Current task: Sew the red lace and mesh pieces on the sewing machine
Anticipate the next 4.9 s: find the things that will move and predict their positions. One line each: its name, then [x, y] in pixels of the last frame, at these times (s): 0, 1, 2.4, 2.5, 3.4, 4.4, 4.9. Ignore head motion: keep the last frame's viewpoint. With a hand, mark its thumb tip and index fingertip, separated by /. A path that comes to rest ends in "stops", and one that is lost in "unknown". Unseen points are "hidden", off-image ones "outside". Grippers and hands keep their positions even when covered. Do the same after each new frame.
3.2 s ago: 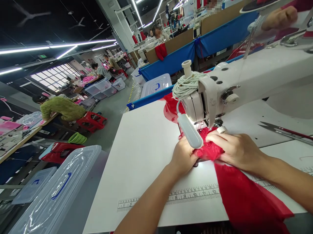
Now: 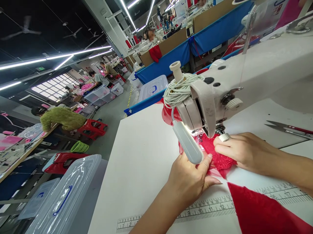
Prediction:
red lace and mesh piece: [215, 155] [212, 151] [209, 145] [209, 145] [206, 138] [209, 146] [208, 145]
left hand: [223, 182]/[209, 155] [219, 174]/[204, 150] [201, 155]/[205, 152] [199, 154]/[205, 154] [196, 148]/[204, 153] [224, 177]/[210, 155] [229, 179]/[210, 155]
right hand: [229, 148]/[229, 159] [222, 147]/[227, 153] unknown

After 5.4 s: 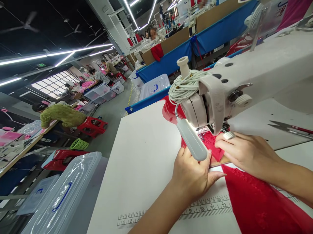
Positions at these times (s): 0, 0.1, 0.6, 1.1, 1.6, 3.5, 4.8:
red lace and mesh piece: [209, 143] [209, 144] [208, 142] [207, 140] [205, 138] [205, 138] [184, 136]
red lace and mesh piece: [257, 204] [257, 204] [256, 202] [258, 204] [252, 199] [253, 199] [245, 193]
left hand: [225, 172]/[210, 152] [223, 170]/[208, 152] [220, 166]/[206, 150] [203, 151]/[210, 151] [205, 148]/[208, 154] [227, 172]/[206, 145] [215, 162]/[209, 148]
right hand: [222, 144]/[227, 153] [218, 146]/[227, 154] [227, 143]/[220, 147] [219, 150]/[213, 151] [214, 147]/[211, 148] [215, 141]/[221, 148] [220, 145]/[209, 148]

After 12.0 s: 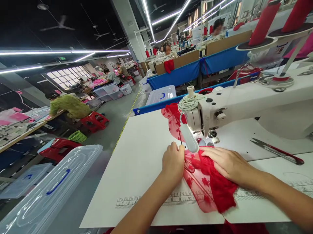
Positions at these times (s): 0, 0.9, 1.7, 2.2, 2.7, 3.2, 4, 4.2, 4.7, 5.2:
red lace and mesh piece: [210, 179] [219, 184] [221, 185] [219, 182] [222, 179] [222, 179] [221, 174] [222, 176] [220, 176] [220, 178]
left hand: [183, 156]/[185, 158] [192, 158]/[198, 156] [195, 158]/[200, 155] [195, 157]/[199, 155] [211, 170]/[205, 158] [216, 181]/[205, 155] [210, 168]/[202, 149] [212, 171]/[202, 161] [209, 168]/[203, 155] [216, 177]/[204, 153]
right hand: [216, 160]/[200, 156] [217, 156]/[203, 155] [215, 154]/[203, 153] [211, 154]/[202, 152] [218, 159]/[205, 158] [220, 157]/[207, 158] [212, 150]/[203, 150] [213, 151]/[203, 149] [216, 157]/[206, 160] [217, 156]/[206, 159]

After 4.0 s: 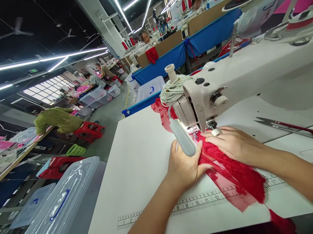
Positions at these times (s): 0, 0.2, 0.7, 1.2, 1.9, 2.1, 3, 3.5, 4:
red lace and mesh piece: [160, 112] [160, 112] [160, 112] [160, 112] [160, 112] [160, 112] [163, 117] [164, 120] [164, 120]
red lace and mesh piece: [229, 170] [231, 173] [228, 173] [229, 175] [226, 169] [226, 170] [224, 167] [215, 152] [211, 157]
red lace and mesh piece: [283, 224] [283, 224] [283, 224] [283, 224] [283, 224] [283, 224] [283, 224] [283, 224] [309, 222]
left hand: [215, 165]/[202, 143] [218, 169]/[205, 157] [214, 167]/[205, 150] [224, 177]/[205, 147] [216, 166]/[202, 143] [216, 164]/[202, 143] unknown
right hand: [214, 143]/[204, 143] [215, 144]/[203, 143] [220, 151]/[209, 155] [221, 149]/[209, 154] [218, 144]/[204, 146] [217, 144]/[204, 146] [220, 141]/[206, 148] [258, 178]/[243, 186] [304, 221]/outside

